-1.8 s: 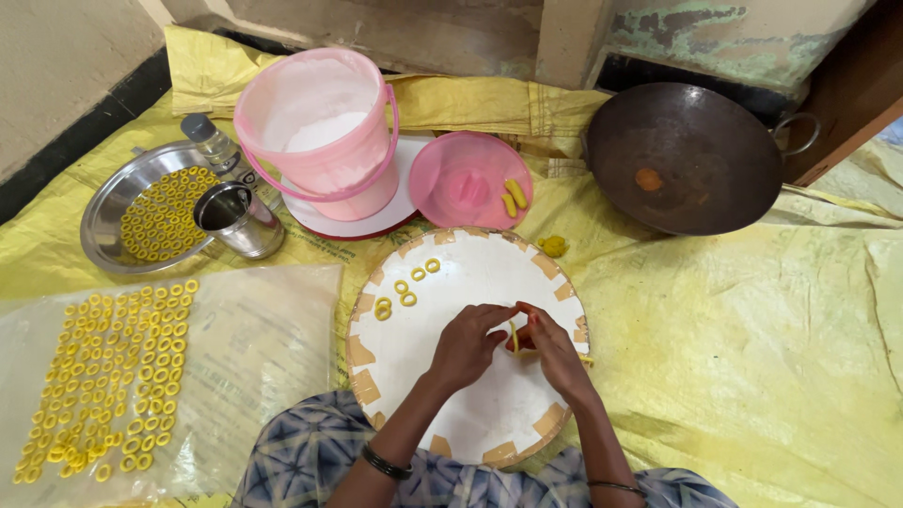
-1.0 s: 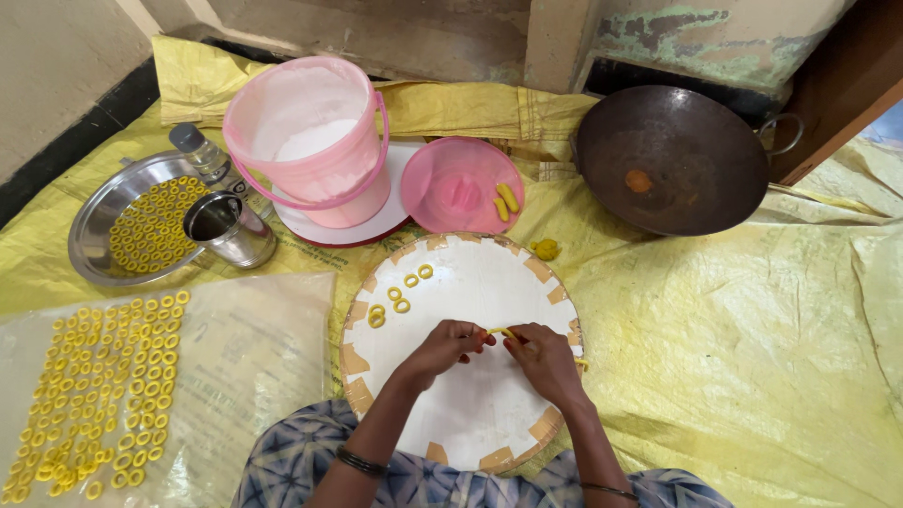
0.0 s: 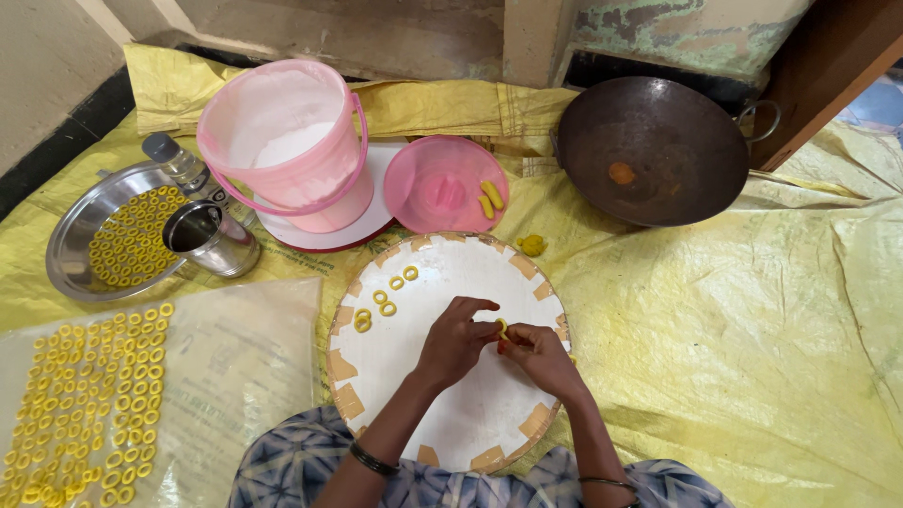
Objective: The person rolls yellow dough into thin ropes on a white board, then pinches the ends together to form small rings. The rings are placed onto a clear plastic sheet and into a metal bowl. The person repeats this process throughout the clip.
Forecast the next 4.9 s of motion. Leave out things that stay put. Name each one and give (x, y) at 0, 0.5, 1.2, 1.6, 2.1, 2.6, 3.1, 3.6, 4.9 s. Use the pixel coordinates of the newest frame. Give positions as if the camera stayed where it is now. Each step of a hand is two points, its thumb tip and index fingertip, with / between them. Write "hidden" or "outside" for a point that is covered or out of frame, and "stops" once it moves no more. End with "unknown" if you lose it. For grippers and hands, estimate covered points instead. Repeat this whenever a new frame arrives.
yellow dough strand: (504, 330) (500, 338) (508, 354) (521, 354) (521, 354) (521, 354) (521, 354) (521, 354) (507, 353)
yellow dough ring: hidden hidden (450, 364) (428, 368) (413, 377) (412, 356) (370, 343) hidden (362, 351)
left hand: (493, 336)/(500, 329) (479, 338)/(482, 335) (443, 382)/(453, 366) (413, 393)/(421, 376) (406, 401)/(411, 379) (409, 376)/(412, 358) (363, 352)/(358, 348) (359, 360)/(360, 349) (471, 363)/(469, 354)
right hand: (501, 345)/(497, 346) (502, 342)/(497, 338) (516, 371)/(511, 357) (533, 389)/(526, 377) (535, 404)/(529, 392) (539, 406)/(533, 395) (543, 407)/(537, 397) (561, 385)/(560, 371) (542, 351)/(542, 340)

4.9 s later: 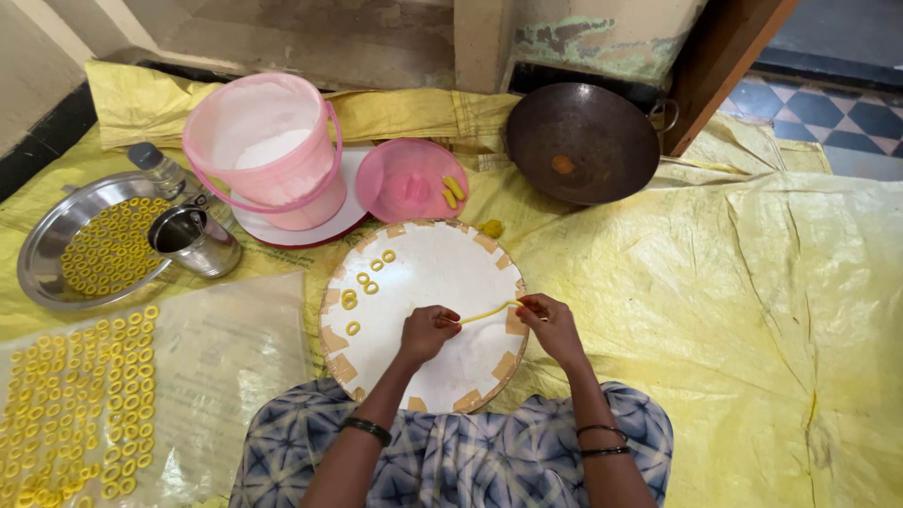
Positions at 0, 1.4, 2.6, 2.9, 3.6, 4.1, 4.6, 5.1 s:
yellow dough strand: (490, 313) (473, 320) (488, 336) stops
yellow dough ring: hidden hidden hidden (474, 312) (479, 307) (471, 305) (398, 303) (403, 302)
left hand: (458, 327)/(456, 321) (466, 313)/(471, 309) (465, 328)/(469, 327) (464, 314)/(467, 314) (463, 310)/(470, 306) (463, 313)/(467, 306) (396, 309)/(392, 303) (402, 306)/(399, 302)
right hand: (519, 309)/(518, 302) (474, 334)/(469, 332) (480, 331)/(473, 339) (490, 317)/(478, 320) stops

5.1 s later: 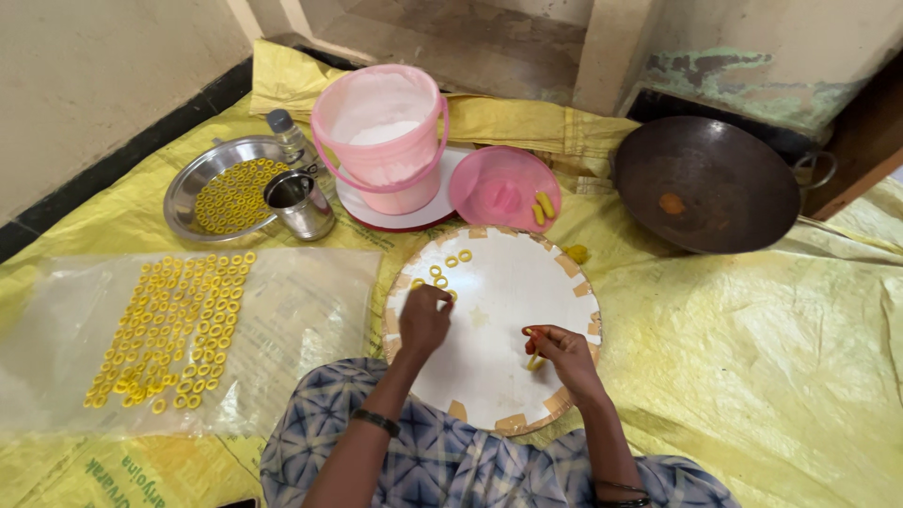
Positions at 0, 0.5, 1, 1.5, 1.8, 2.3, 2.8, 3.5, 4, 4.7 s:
yellow dough strand: (535, 354) (529, 354) (514, 341) (508, 329) (518, 325) (517, 325) (521, 329) (545, 343) stops
left hand: (451, 304)/(449, 299) (522, 343)/(524, 337) (505, 323)/(506, 318) (488, 331)/(497, 325) (504, 335)/(507, 343) (511, 318)/(521, 318) (515, 337)/(520, 326) (507, 320)/(512, 322) (506, 322)/(513, 318) (508, 321)/(513, 314)
right hand: (535, 335)/(524, 334) (528, 341)/(525, 333) (516, 354)/(519, 341) (522, 341)/(525, 334) (528, 334)/(526, 327) (521, 342)/(515, 340) (524, 340)/(515, 343) (545, 326)/(535, 329) stops

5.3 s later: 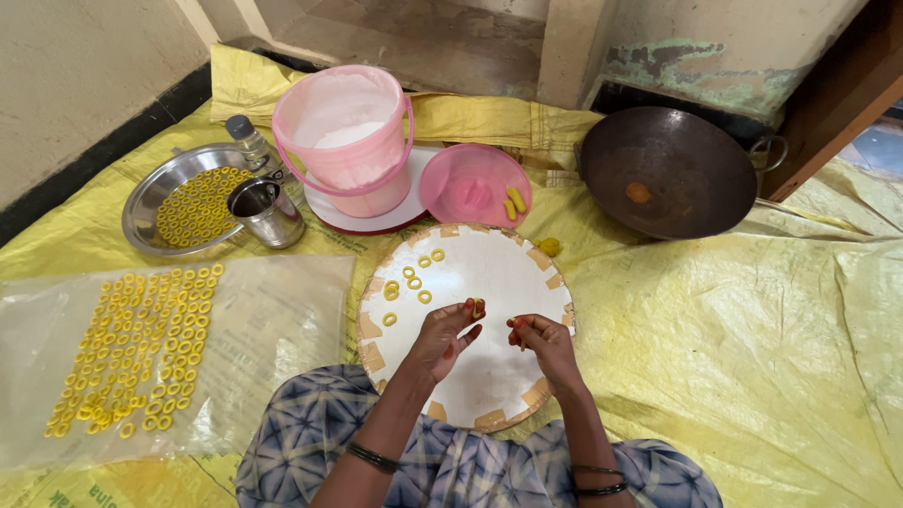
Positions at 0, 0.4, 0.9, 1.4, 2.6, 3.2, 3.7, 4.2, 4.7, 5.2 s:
yellow dough strand: (519, 339) (523, 334) (527, 339) (501, 335) (502, 315) (505, 316) (492, 313) stops
yellow dough ring: (477, 308) (423, 311) (419, 318) stops
left hand: (470, 304)/(478, 308) (428, 305)/(426, 304) (416, 322)/(422, 317) (494, 337)/(503, 321) (495, 320)/(504, 317) (501, 327)/(504, 314) (491, 319)/(498, 314) (489, 313)/(496, 309) (489, 317)/(496, 306) (495, 317)/(499, 307)
right hand: (517, 323)/(508, 327) (521, 322)/(512, 326) (522, 323)/(512, 330) (508, 340)/(504, 315) (510, 326)/(503, 330) (510, 327)/(503, 333) (520, 322)/(508, 330) stops

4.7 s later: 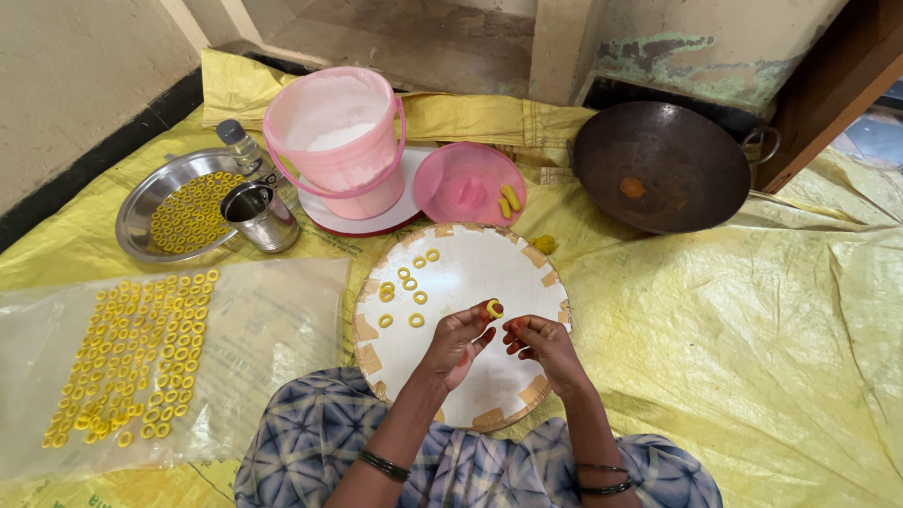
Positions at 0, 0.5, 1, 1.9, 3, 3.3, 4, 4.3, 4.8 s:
yellow dough strand: (494, 309) (493, 308) (491, 309) (500, 306) (498, 311) (502, 316) (505, 342) (509, 352) (530, 362)
left hand: (486, 318)/(493, 308) (492, 319)/(496, 309) (478, 305)/(487, 305) (485, 308)/(499, 306) (481, 299)/(499, 313) (494, 309)/(504, 314) (498, 344)/(499, 335) (469, 354)/(465, 343) (258, 407)/(257, 400)
right hand: (516, 324)/(505, 330) (515, 324)/(504, 330) (514, 324)/(504, 331) (514, 324)/(505, 330) (512, 322)/(504, 329) (511, 323)/(504, 329) (514, 323)/(494, 322) (516, 350)/(505, 334) (538, 358)/(530, 343)

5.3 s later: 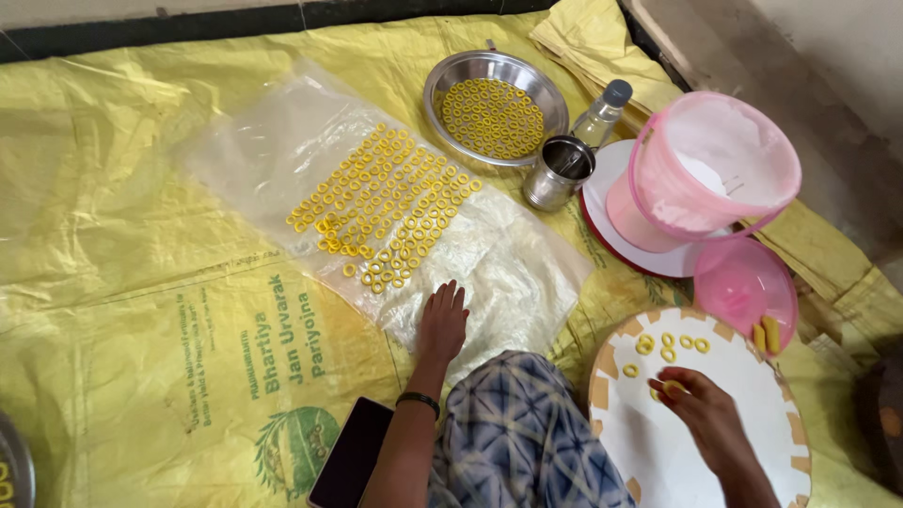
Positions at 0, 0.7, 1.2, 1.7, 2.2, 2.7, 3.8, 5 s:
yellow dough strand: (673, 388) (527, 275) (498, 206) (484, 187) stops
yellow dough ring: (701, 344) (701, 344) (701, 344) (701, 344) (701, 344) (672, 318) (519, 238) (494, 207)
left hand: (467, 311)/(460, 290) (468, 305)/(445, 273) (469, 297)/(448, 268) (467, 298)/(446, 267) (468, 292)/(448, 263) (467, 306)/(449, 276) (477, 298)/(456, 267) (479, 303)/(457, 273)
right hand: (672, 386)/(663, 375) (520, 285)/(518, 277) (495, 208)/(497, 203) (487, 189)/(488, 184) (499, 199)/(498, 190) (663, 291)/(667, 284) (525, 235)/(523, 233) (491, 206)/(499, 199)

